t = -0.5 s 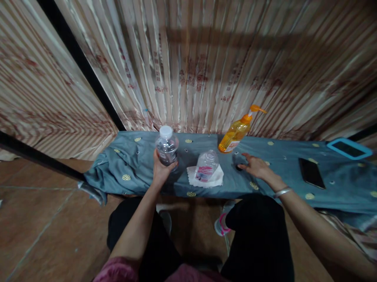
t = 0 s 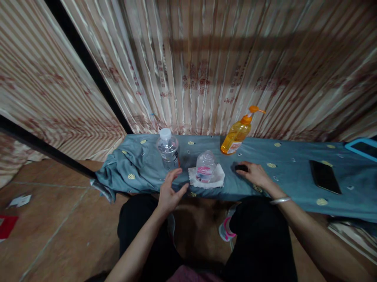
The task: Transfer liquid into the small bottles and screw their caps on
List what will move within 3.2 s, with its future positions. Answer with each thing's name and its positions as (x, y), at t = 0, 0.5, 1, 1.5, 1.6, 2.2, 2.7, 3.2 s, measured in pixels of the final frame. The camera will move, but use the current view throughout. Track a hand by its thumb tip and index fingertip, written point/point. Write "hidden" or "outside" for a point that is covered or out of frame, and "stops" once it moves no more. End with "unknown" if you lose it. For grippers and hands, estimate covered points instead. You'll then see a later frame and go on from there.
black bottle cap: (241, 168) (211, 151) stops
left hand: (186, 182)/(181, 169) (210, 174)/(204, 155) stops
right hand: (238, 170)/(237, 165) (214, 156)/(208, 151) (208, 158)/(215, 152) (210, 157)/(208, 150) (210, 158)/(207, 151) (209, 157)/(205, 149) (205, 156)/(208, 147) (204, 155)/(213, 153)

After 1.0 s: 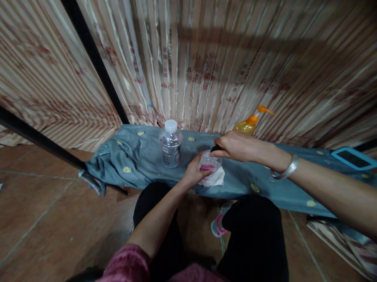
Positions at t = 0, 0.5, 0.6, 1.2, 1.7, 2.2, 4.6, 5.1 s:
white tissue: (213, 178) (213, 178) (213, 178) (213, 178) (213, 178) (213, 178) (220, 164) (220, 163)
left hand: (213, 172)/(207, 153) (213, 171)/(207, 152) (213, 172)/(207, 152) (213, 172)/(207, 153) (213, 172)/(207, 152) (213, 171)/(207, 153) (222, 174)/(211, 155) (223, 175)/(211, 153)
right hand: (214, 155)/(221, 149) (215, 154)/(214, 146) (216, 155)/(213, 147) (214, 154)/(211, 145) (211, 153)/(213, 143) (209, 152)/(218, 150) stops

